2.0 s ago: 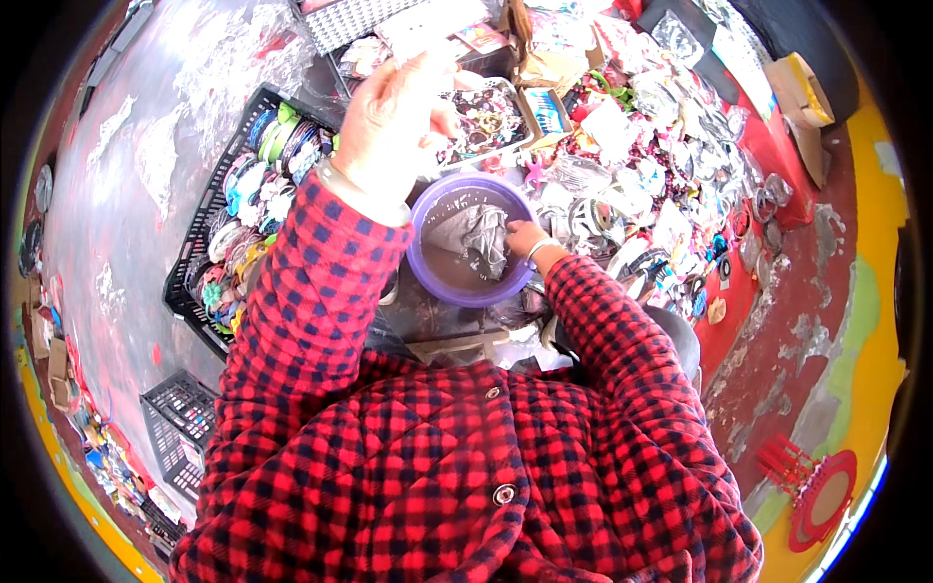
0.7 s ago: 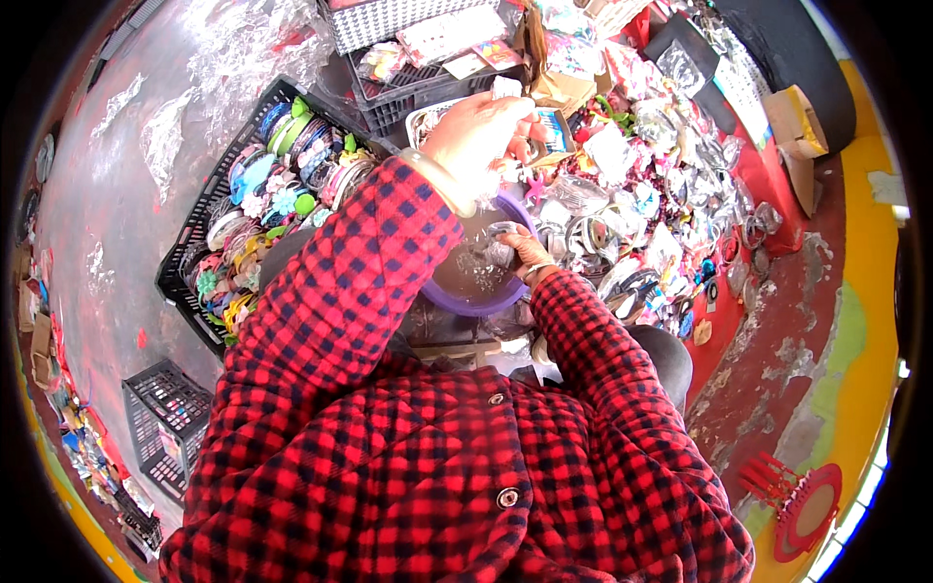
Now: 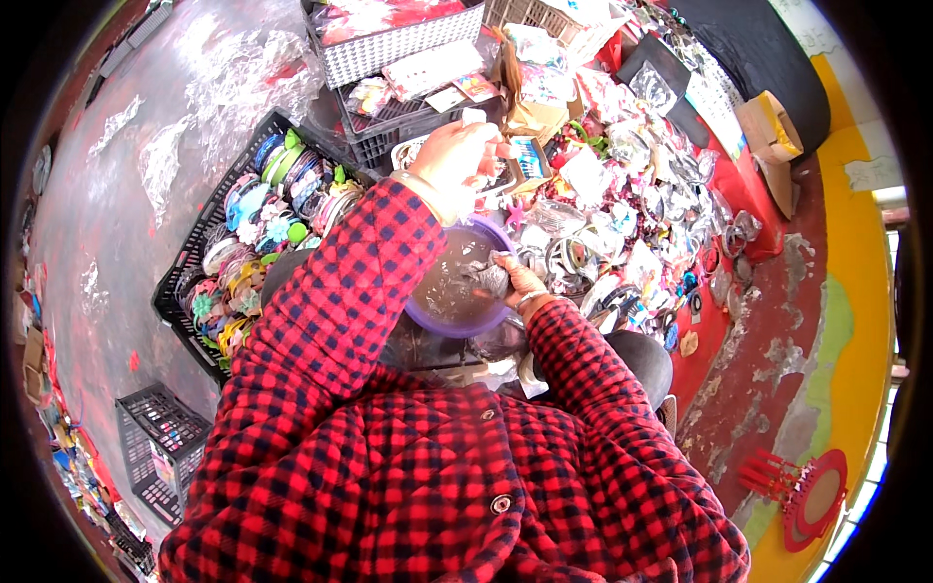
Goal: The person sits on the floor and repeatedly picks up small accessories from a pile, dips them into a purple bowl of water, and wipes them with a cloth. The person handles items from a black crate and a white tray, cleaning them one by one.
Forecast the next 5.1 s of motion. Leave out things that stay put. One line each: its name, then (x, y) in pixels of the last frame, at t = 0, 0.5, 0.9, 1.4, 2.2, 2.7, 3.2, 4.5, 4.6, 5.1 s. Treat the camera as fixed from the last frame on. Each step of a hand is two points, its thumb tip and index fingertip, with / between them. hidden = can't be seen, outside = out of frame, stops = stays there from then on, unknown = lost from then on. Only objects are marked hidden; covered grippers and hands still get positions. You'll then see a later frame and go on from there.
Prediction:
grey cloth: (493, 275) (491, 280) (490, 279) (488, 272) (477, 275) (467, 280) (479, 278) (474, 283) (474, 284) (471, 264)
bunch of silvery white headbands: (474, 118) (483, 119) (482, 120) (486, 122) (488, 123) stops
left hand: (492, 125)/(499, 137) (500, 128)/(507, 140) (501, 129)/(505, 139) (503, 131)/(506, 142) (505, 134)/(508, 144) stops
right hand: (495, 258)/(491, 254) (480, 275)/(480, 270) (483, 265)/(481, 264) (481, 269)/(479, 263) (465, 256)/(466, 268) (472, 255)/(463, 253) (477, 260)/(474, 251) (467, 260)/(475, 272) (468, 258)/(473, 269) (474, 261)/(467, 247)

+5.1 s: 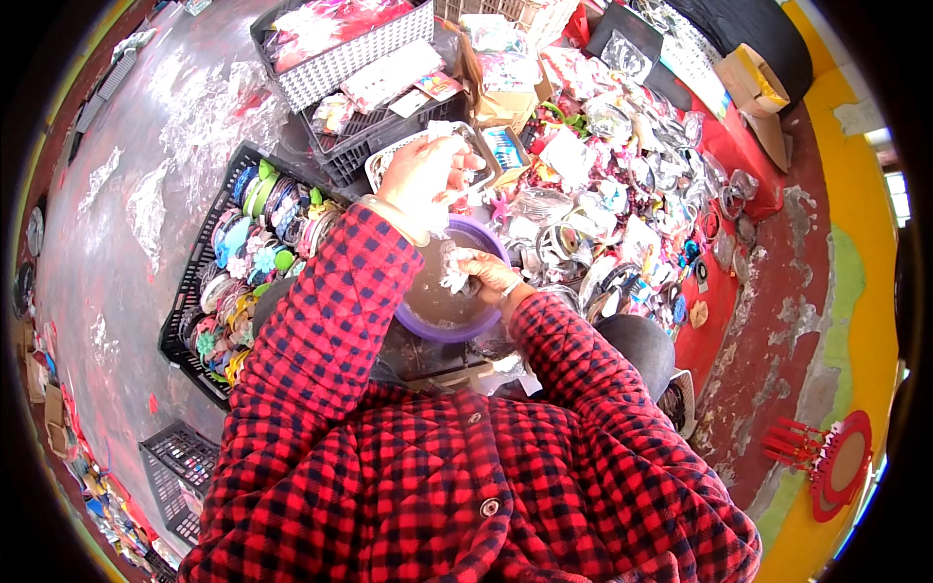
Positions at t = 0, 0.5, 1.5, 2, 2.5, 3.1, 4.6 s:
grey cloth: (455, 268) (466, 258) (461, 286) (458, 286) (492, 237) (566, 196) (518, 193)
bunch of silvery white headbands: (440, 131) (439, 130) (441, 131) (441, 132) (434, 126) (515, 143) (514, 165)
left hand: (457, 141)/(466, 148) (458, 142)/(465, 149) (459, 143)/(465, 152) (460, 143)/(466, 152) (462, 139)/(463, 142) (477, 127)/(472, 123) (530, 216)/(548, 196)
right hand: (456, 265)/(449, 251) (461, 260)/(462, 245) (447, 265)/(455, 275) (447, 268)/(452, 277) (505, 209)/(489, 204) (590, 176)/(568, 154) (536, 213)/(533, 185)

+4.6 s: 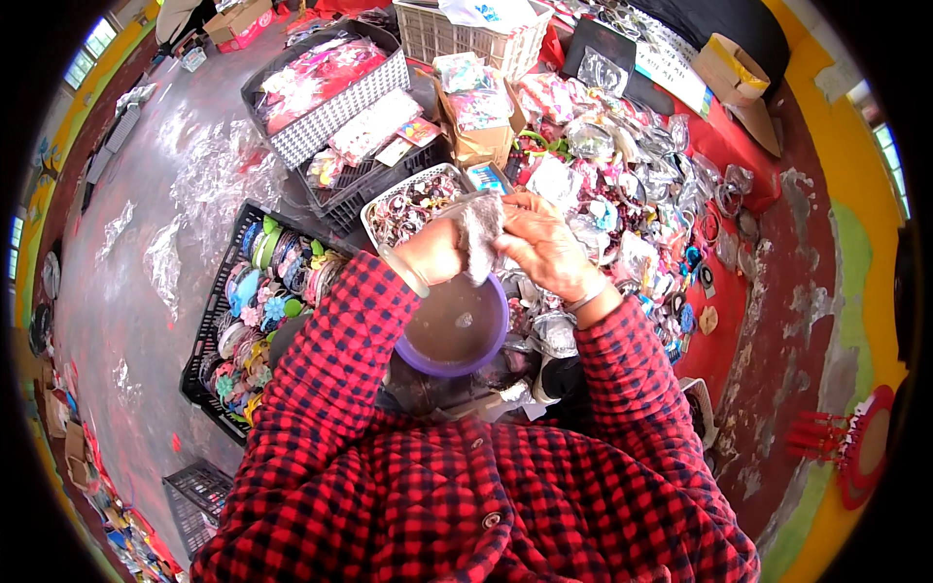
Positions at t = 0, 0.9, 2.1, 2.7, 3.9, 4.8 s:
grey cloth: (480, 230) (517, 243) (533, 283) (510, 298) (515, 302) (540, 258)
bunch of silvery white headbands: (474, 204) (502, 270) (505, 239) (520, 227) (527, 227) (464, 153)
left hand: (495, 250)/(510, 228) (488, 284)/(494, 277) (461, 256)/(474, 254) (499, 265)/(502, 258) (496, 277)/(500, 277) (407, 199)/(420, 210)
right hand: (497, 247)/(493, 221) (529, 207)/(534, 199) (563, 205)/(530, 227) (496, 237)/(506, 255) (495, 250)/(502, 262) (575, 193)/(556, 205)

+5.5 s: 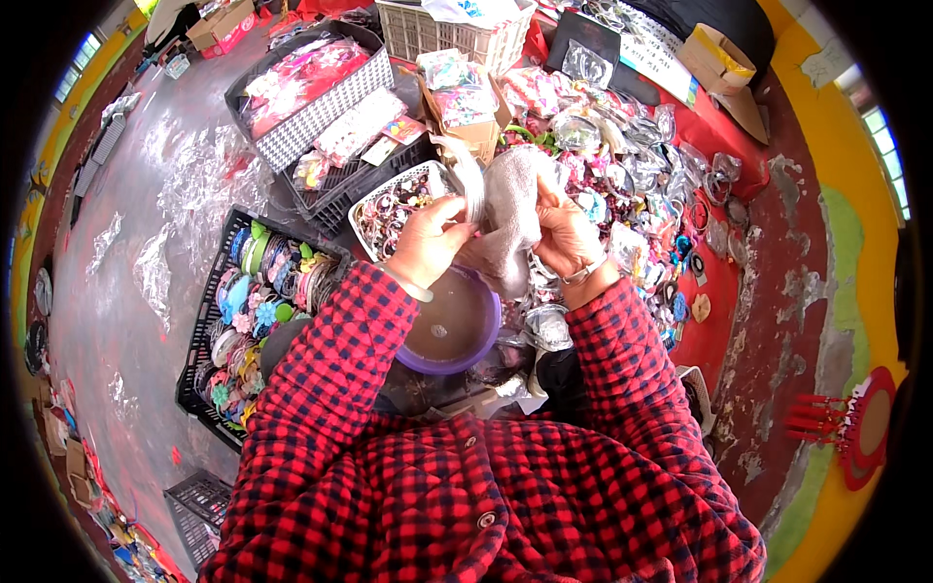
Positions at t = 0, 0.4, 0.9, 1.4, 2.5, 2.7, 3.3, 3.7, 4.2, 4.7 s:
grey cloth: (509, 211) (503, 217) (470, 245) (457, 228) (457, 252) (451, 245) (466, 260) (454, 248) (452, 266) (452, 263)
bunch of silvery white headbands: (468, 175) (487, 152) (470, 169) (465, 166) (467, 160) (456, 159) (472, 166) (457, 162) (452, 164) (467, 167)
left hand: (473, 227)/(480, 210) (475, 237)/(481, 227) (431, 190)/(455, 191) (426, 183)/(437, 190) (428, 185)/(453, 198) (419, 176)/(439, 188) (434, 181)/(468, 192) (414, 169)/(438, 177) (401, 163)/(404, 189) (413, 168)/(430, 183)
right hand: (526, 211)/(514, 162) (511, 206)/(498, 193) (466, 232)/(464, 228) (465, 244)/(476, 236) (460, 252)/(473, 247) (462, 256)/(467, 248) (465, 249)/(478, 243) (459, 255)/(470, 250) (457, 267)/(469, 259) (454, 265)/(469, 256)

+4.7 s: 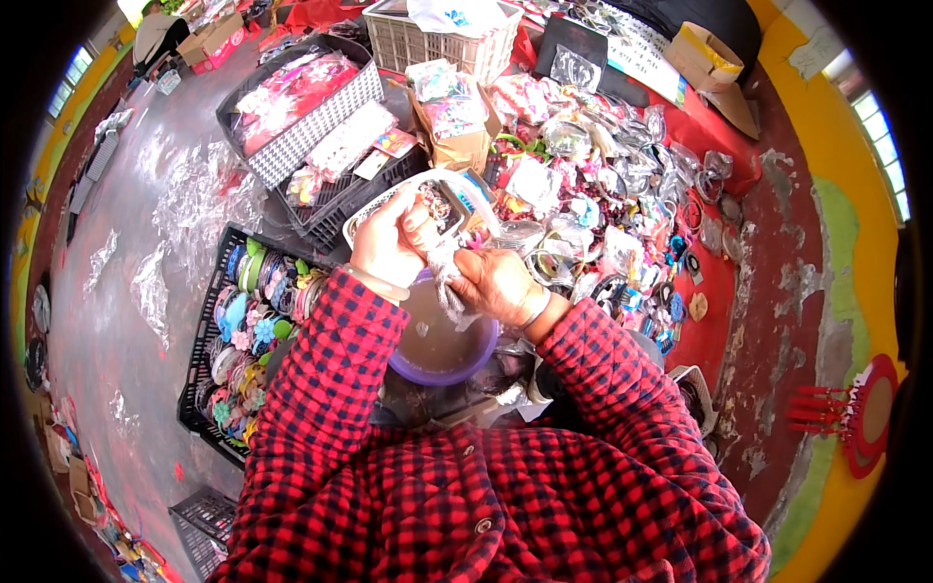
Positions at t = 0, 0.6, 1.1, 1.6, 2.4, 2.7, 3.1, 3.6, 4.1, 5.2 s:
grey cloth: (448, 277) (474, 285) (525, 227) (484, 208) (454, 224) (508, 247) (516, 273) (452, 272) (434, 282) (461, 313)
bunch of silvery white headbands: (459, 181) (419, 151) (407, 174) (438, 243) (428, 246) (431, 272) (474, 320) hidden hidden hidden
left hand: (406, 184)/(423, 198) (347, 172)/(364, 183) (357, 210)/(380, 221) (437, 272)/(445, 263) (428, 252)/(438, 256) (438, 268)/(441, 276) (468, 331)/(465, 336) (469, 286)/(463, 262) (460, 296)/(464, 264) (461, 307)/(469, 287)
right hand: (450, 279)/(465, 269) (474, 260)/(480, 255) (563, 198)/(537, 187) (489, 271)/(482, 230) (504, 225)/(501, 227) (524, 205)/(523, 214) (500, 230)/(495, 238) (496, 331)/(493, 324) (468, 299)/(459, 253) (456, 319)/(462, 285)

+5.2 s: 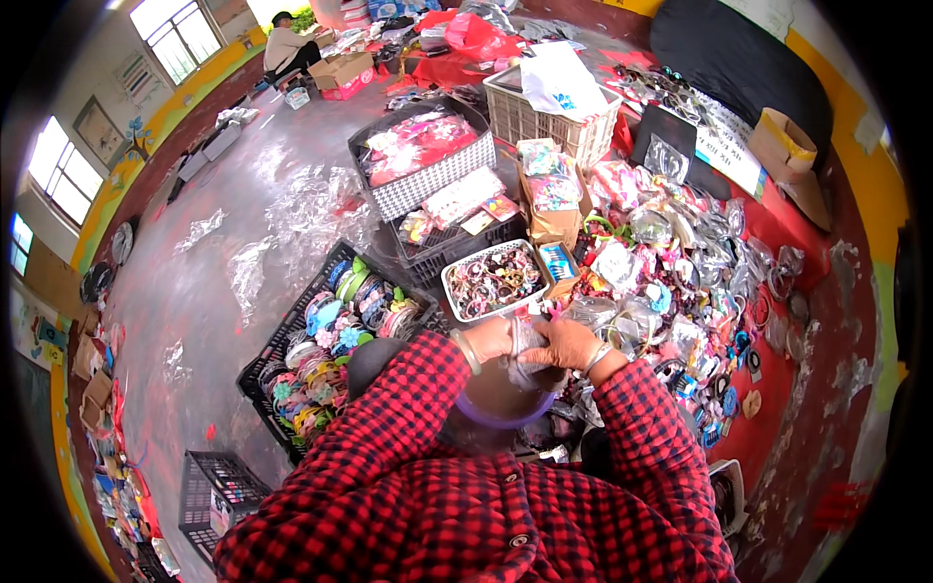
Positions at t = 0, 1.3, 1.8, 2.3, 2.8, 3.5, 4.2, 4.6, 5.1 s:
grey cloth: (528, 354) (553, 356) (535, 365) (543, 356) (565, 350) (566, 355) (546, 308) (547, 315) (564, 302)
bunch of silvery white headbands: hidden (524, 321) (529, 324) (519, 320) (536, 319) (533, 334) (515, 278) (528, 277) (542, 290)
left hand: (530, 352)/(540, 337) (510, 306)/(513, 321) (526, 324)/(527, 329) (512, 303)/(518, 320) (520, 316)/(534, 325) (519, 340)/(523, 350) (519, 314)/(528, 305) (530, 337)/(540, 323) (522, 306)/(520, 305)
right hand: (522, 357)/(534, 333) (552, 329)/(540, 325) (528, 347)/(538, 352) (543, 331)/(537, 339) (567, 318)/(563, 331) (561, 322)/(556, 333) (564, 302)/(550, 293) (553, 307)/(545, 296) (565, 301)/(556, 293)

